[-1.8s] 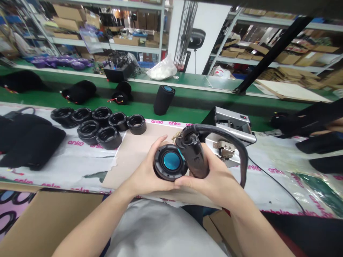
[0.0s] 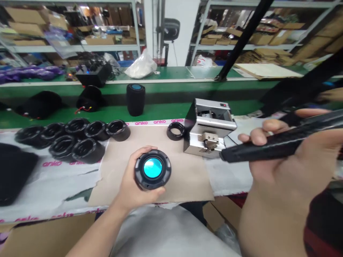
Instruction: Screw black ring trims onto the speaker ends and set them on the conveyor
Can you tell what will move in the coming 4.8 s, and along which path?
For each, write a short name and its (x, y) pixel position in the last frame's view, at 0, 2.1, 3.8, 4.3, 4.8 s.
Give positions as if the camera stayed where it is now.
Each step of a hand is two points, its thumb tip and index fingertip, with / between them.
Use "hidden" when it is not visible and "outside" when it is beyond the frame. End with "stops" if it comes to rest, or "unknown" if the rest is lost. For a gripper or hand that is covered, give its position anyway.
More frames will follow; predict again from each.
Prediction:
black cylindrical speaker with blue end: (153, 170) (175, 158) (174, 158) (173, 164) (174, 158)
black ring trim: (153, 168) (176, 157) (174, 153) stops
left hand: (168, 187)/(151, 150) (188, 173)/(174, 139) (189, 170)/(174, 137) (188, 166)/(177, 152) (188, 170)/(173, 138)

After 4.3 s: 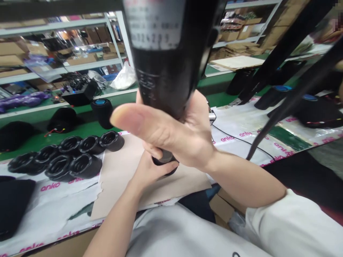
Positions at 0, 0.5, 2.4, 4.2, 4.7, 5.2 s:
black electric screwdriver: hidden (248, 66) (170, 56) hidden hidden (179, 135)
black cylindrical speaker with blue end: (165, 161) (164, 155) (167, 155) (121, 103) (136, 106) (136, 106)
black cylindrical speaker with blue end: (103, 114) (103, 114) (103, 114) (103, 114) (103, 114) (68, 108)
left hand: (178, 160)/(168, 150) (178, 163)/(162, 138) (182, 169)/(163, 131) (125, 94)/(122, 95) (108, 96)/(97, 90) unknown

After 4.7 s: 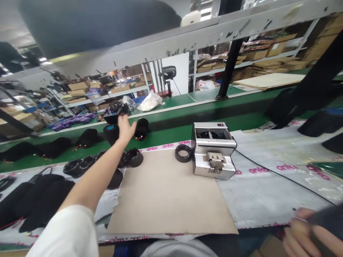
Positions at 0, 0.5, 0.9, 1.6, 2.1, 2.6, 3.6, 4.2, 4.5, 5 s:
black electric screwdriver: hidden (194, 160) (171, 152) (172, 157) (173, 157) (176, 177) (187, 171) (174, 173) (171, 173) (182, 183)
black cylindrical speaker with blue end: (111, 133) (107, 132) (104, 130) (150, 186) (149, 186) (157, 185) (159, 194) stops
black ring trim: (183, 152) (183, 152) (183, 152) (173, 164) (173, 164) (160, 175) (168, 180) (159, 192) stops

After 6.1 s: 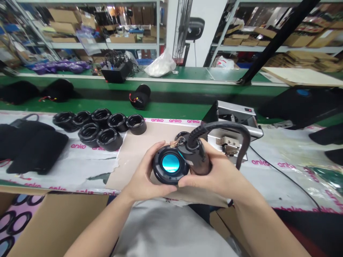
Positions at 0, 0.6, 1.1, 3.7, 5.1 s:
black electric screwdriver: (195, 153) (189, 153) (210, 150) hidden hidden
black cylindrical speaker with blue end: (170, 165) (169, 164) (168, 165) (201, 166) (198, 163)
black ring trim: (171, 163) (170, 162) (168, 163) (202, 165) (199, 161)
left hand: (176, 189)/(163, 142) (173, 190)/(163, 141) (182, 189)/(167, 146) (216, 186)/(200, 148) (214, 187)/(200, 145)
right hand: (176, 183)/(176, 144) (174, 178)/(172, 145) (189, 169)/(191, 139) unknown

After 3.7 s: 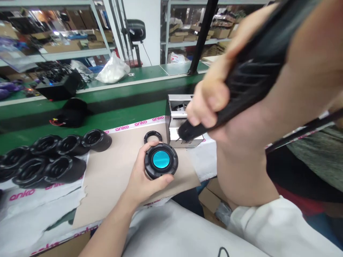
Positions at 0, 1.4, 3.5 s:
black electric screwdriver: (257, 75) hidden (249, 85)

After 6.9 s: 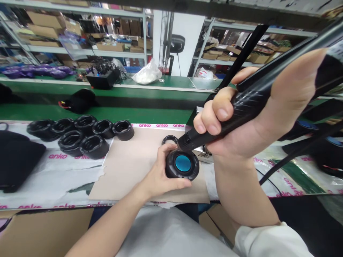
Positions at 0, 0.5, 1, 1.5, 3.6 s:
black electric screwdriver: (257, 93) (243, 90) (247, 90) hidden hidden
black cylindrical speaker with blue end: (182, 166) (182, 166) (181, 166) (181, 166) (149, 105)
left hand: (191, 187)/(174, 147) (192, 187)/(176, 147) (189, 188)/(173, 152) (189, 188)/(167, 146) (163, 98)/(155, 99)

